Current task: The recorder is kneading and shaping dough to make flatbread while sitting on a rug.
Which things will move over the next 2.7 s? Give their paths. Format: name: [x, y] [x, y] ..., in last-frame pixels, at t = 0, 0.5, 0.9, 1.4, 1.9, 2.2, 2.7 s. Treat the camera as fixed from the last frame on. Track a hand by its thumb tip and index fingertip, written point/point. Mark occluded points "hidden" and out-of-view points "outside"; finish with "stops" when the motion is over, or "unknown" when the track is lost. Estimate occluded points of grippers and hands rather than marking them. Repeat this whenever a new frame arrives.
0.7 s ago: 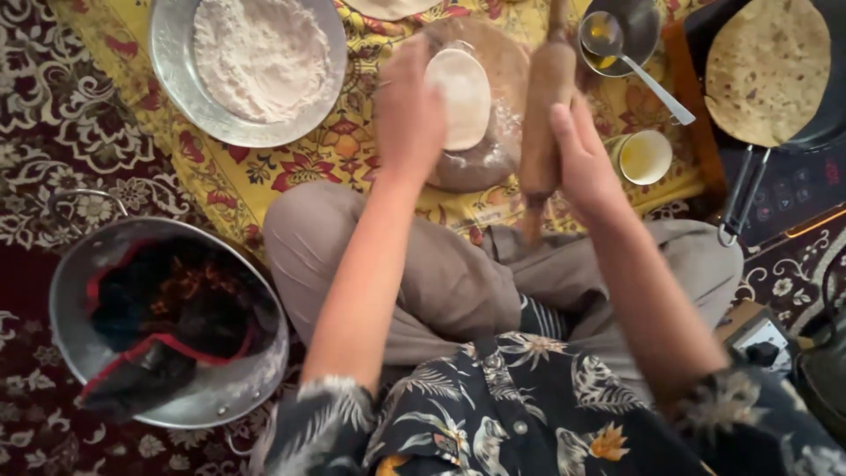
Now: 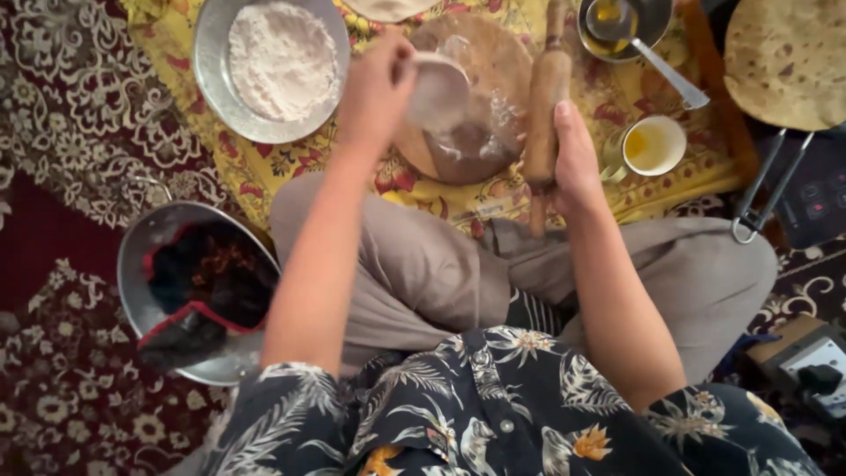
small white dough disc: [438, 93] [435, 76] [475, 100] [474, 91] stops
wooden rolling pin: [546, 116] [550, 118] [557, 126] [548, 146] stops
browned cooked flatbread: [791, 57] [791, 57] [791, 57] [791, 57] [834, 84] outside outside
left hand: [413, 62]/[408, 50] [486, 100]/[472, 64] [488, 109]/[449, 75] [534, 135]/[532, 105] [537, 137]/[537, 107] [534, 133]/[534, 107] [546, 142]/[551, 106]
right hand: [564, 107]/[534, 115] [567, 108]/[545, 107] [543, 126]/[564, 114] [678, 111]/[700, 79] [757, 88]/[788, 53] outside [817, 180]/outside

